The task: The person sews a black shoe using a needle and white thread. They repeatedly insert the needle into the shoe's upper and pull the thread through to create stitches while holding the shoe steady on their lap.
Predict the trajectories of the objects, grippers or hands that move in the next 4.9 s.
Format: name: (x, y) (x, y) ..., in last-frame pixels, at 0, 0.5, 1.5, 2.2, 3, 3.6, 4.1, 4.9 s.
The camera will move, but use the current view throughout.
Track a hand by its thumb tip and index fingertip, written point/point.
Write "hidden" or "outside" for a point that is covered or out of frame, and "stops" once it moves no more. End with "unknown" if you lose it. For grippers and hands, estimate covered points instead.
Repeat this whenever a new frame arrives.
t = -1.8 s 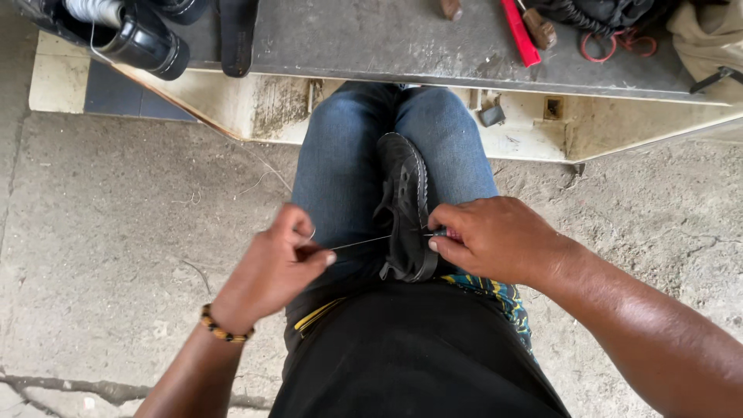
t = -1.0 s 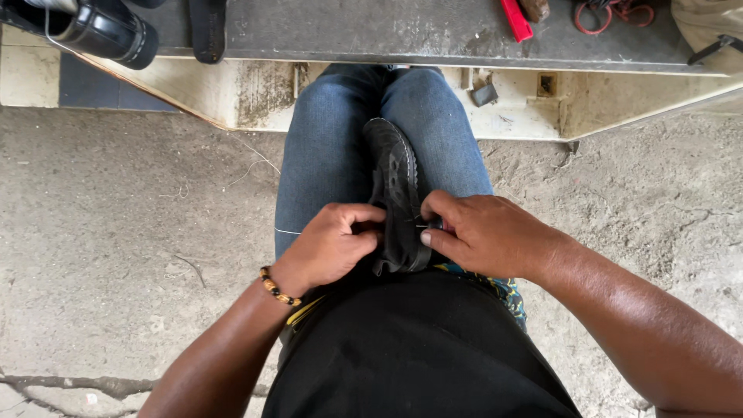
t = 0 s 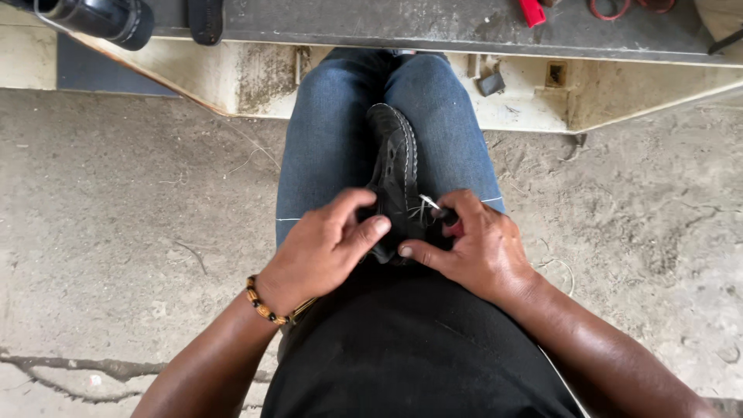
red-handled sewing awl: (446, 216) (452, 219) (456, 219) (461, 234) (454, 220) (689, 213) (513, 240) (466, 226)
white thread: (419, 209) (335, 201) (363, 207) (367, 212) (366, 213) (436, 205) (431, 224) (355, 209)
left hand: (384, 223)/(375, 199) (236, 173)/(232, 156) (354, 221)/(358, 192) (355, 220)/(352, 211) (355, 219)/(354, 211) (338, 225)/(339, 225) (354, 238)/(350, 243) (353, 231)/(339, 216)
right hand: (407, 251)/(443, 211) (436, 228)/(436, 215) (445, 223)/(440, 205) (450, 242)/(444, 221) (446, 223)/(439, 211) (717, 167)/(709, 114) (501, 215)/(504, 249) (428, 237)/(433, 221)

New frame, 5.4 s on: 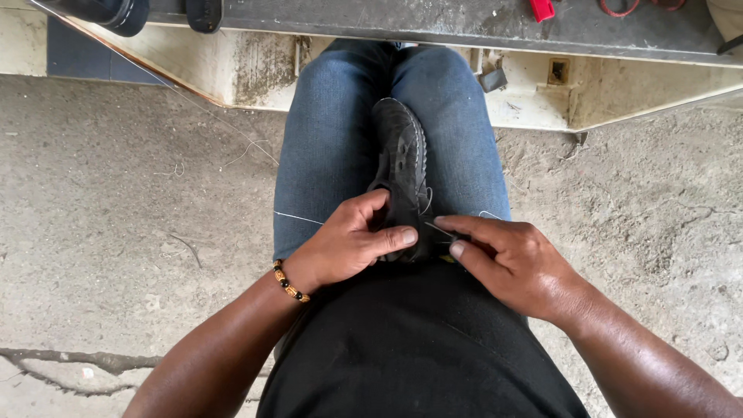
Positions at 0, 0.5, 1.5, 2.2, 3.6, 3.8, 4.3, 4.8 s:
red-handled sewing awl: (460, 239) (456, 238) (447, 238) (453, 219) (451, 225) (470, 222) (540, 197) (452, 228)
white thread: (302, 218) (302, 218) (302, 218) (377, 217) (290, 221) (293, 221) (458, 210) (332, 195)
left hand: (417, 233)/(404, 228) (398, 236)/(400, 236) (399, 244)/(396, 248) (351, 217)/(317, 196) (389, 232)/(417, 217) (393, 231)/(410, 223) (395, 237)/(370, 242) (197, 150)/(196, 139)
right hand: (459, 250)/(441, 221) (453, 243)/(436, 221) (442, 240)/(444, 241) (443, 232)/(442, 214) (435, 233)/(454, 225) (436, 228)/(481, 223) (546, 178)/(524, 198) (418, 244)/(442, 224)

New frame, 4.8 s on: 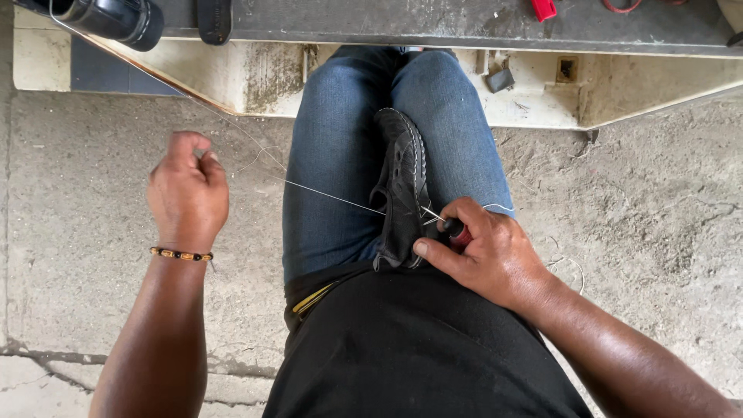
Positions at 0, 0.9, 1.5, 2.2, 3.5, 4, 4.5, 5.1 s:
black shoe: (403, 188) (403, 188) (403, 188) (403, 185) (409, 176) (404, 170) stops
red-handled sewing awl: (454, 228) (465, 224) (693, 208) (456, 229) (476, 241) (476, 234) (469, 236) (450, 231)
white thread: (337, 197) (358, 205) (435, 212) (430, 221) (307, 219) stops
left hand: (207, 157)/(206, 147) (340, 210)/(343, 180) (341, 234)/(332, 237) (377, 240)/(380, 224) (422, 242)/(423, 231) (406, 235)/(404, 237) (401, 237)/(405, 237) (408, 241)/(407, 245)
right hand: (421, 244)/(444, 224) (454, 228)/(451, 216) outside/(723, 101) (416, 249)/(453, 220) (463, 244)/(452, 223) (470, 244)/(457, 220) (465, 237)/(445, 215) (457, 232)/(450, 232)

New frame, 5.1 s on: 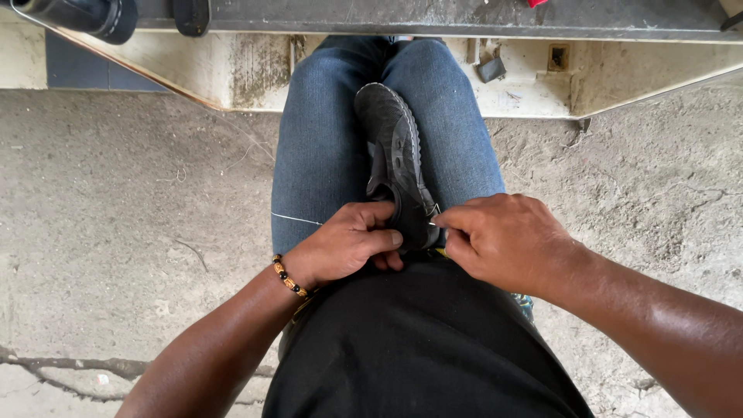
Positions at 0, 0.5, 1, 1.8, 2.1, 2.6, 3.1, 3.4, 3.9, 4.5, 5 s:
black shoe: (395, 166) (395, 164) (395, 164) (398, 170) (408, 182) (406, 189) stops
red-handled sewing awl: (443, 228) (440, 225) (437, 226) (445, 224) (473, 216) (457, 219) (451, 221) (463, 222) (560, 215) (466, 227) (470, 215)
white thread: (297, 219) (297, 219) (297, 219) (297, 219) (396, 218) (348, 213) (292, 220) (293, 222) (472, 207) (340, 190) (370, 220)
left hand: (402, 239)/(401, 243) (398, 237)/(400, 237) (396, 237)/(400, 236) (404, 240)/(407, 239) (377, 222)/(343, 204) (302, 217)/(314, 217) (396, 223)/(416, 215) (390, 231)/(418, 219) (403, 235)/(412, 218) (275, 175)/(265, 179) (363, 232)/(371, 196)
right hand: (451, 229)/(444, 229) (443, 229)/(460, 239) (435, 234)/(456, 238) (439, 227)/(439, 228) (465, 223)/(456, 224) (452, 230)/(464, 222) (446, 228)/(458, 218) (451, 225)/(460, 219) (573, 186)/(564, 243) (437, 244)/(454, 221) (458, 221)/(449, 205)

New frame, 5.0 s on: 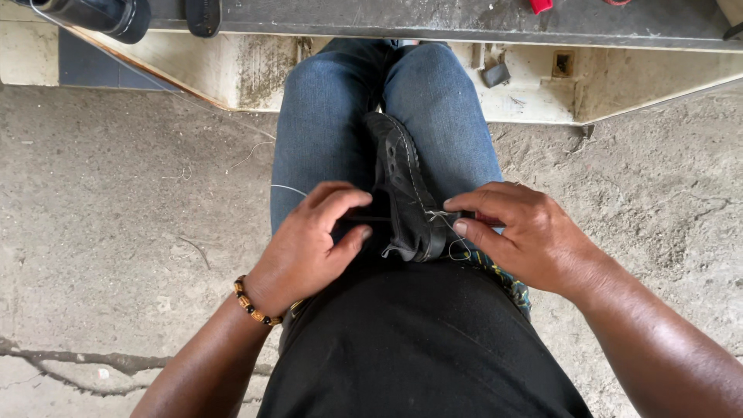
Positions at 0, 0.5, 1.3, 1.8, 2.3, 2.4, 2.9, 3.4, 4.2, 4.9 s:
red-handled sewing awl: (469, 216) (472, 218) (719, 226) (512, 245) (463, 230) (462, 229) (486, 241) (475, 247) (468, 244) (458, 243)
white thread: (371, 219) (372, 227) (446, 209) (445, 222) (375, 214) (374, 215) (304, 213) stops
left hand: (364, 231)/(373, 196) (373, 235)/(379, 205) (358, 240)/(343, 242) (377, 237)/(384, 228) (353, 212)/(320, 230) (347, 211)/(316, 232) (418, 248)/(417, 236) (408, 240)/(411, 245) (408, 240)/(409, 248) (417, 250)/(383, 251)
right hand: (457, 222)/(448, 206) (460, 223)/(453, 208) (735, 206)/(699, 202) (487, 228)/(471, 234) (420, 232)/(459, 229) (421, 233)/(459, 230) (446, 253)/(447, 213) (465, 265)/(454, 230) (476, 251)/(446, 225) (468, 257)/(455, 240)

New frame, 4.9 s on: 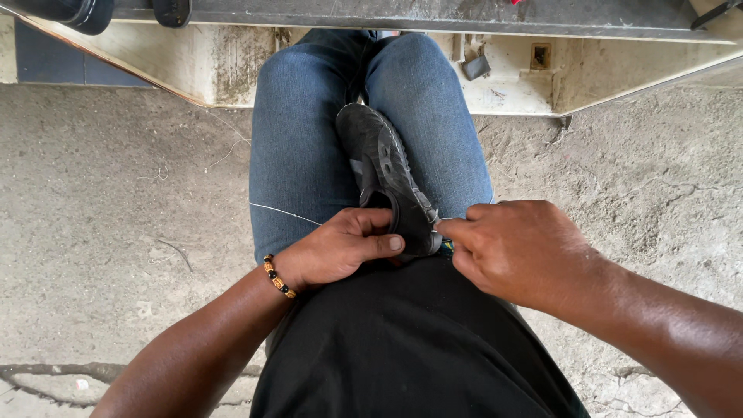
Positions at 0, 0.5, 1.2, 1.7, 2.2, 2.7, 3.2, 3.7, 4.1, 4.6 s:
red-handled sewing awl: (446, 233) (438, 230) (462, 220) (461, 222) (463, 221) (466, 223) (459, 220) (448, 223) (482, 217) (526, 194)
white thread: (286, 212) (286, 212) (351, 220) (350, 213) (369, 211) (372, 215) (280, 205) (285, 207) (287, 208) (458, 208)
left hand: (405, 242)/(370, 244) (395, 238)/(393, 240) (312, 235)/(301, 211) (329, 225)/(333, 199) (340, 213)/(346, 196) (344, 222)/(340, 216) (387, 219)/(395, 213) (399, 225)/(417, 218) (395, 232)/(411, 223) (399, 231)/(399, 212)
right hand: (456, 247)/(442, 231) (441, 241)/(449, 239) (452, 229)/(453, 214) (449, 228)/(454, 218) (452, 229)/(455, 212) (455, 230)/(456, 212) (449, 231)/(461, 219) (446, 227)/(460, 221) (441, 228)/(495, 222) (494, 212)/(499, 208)

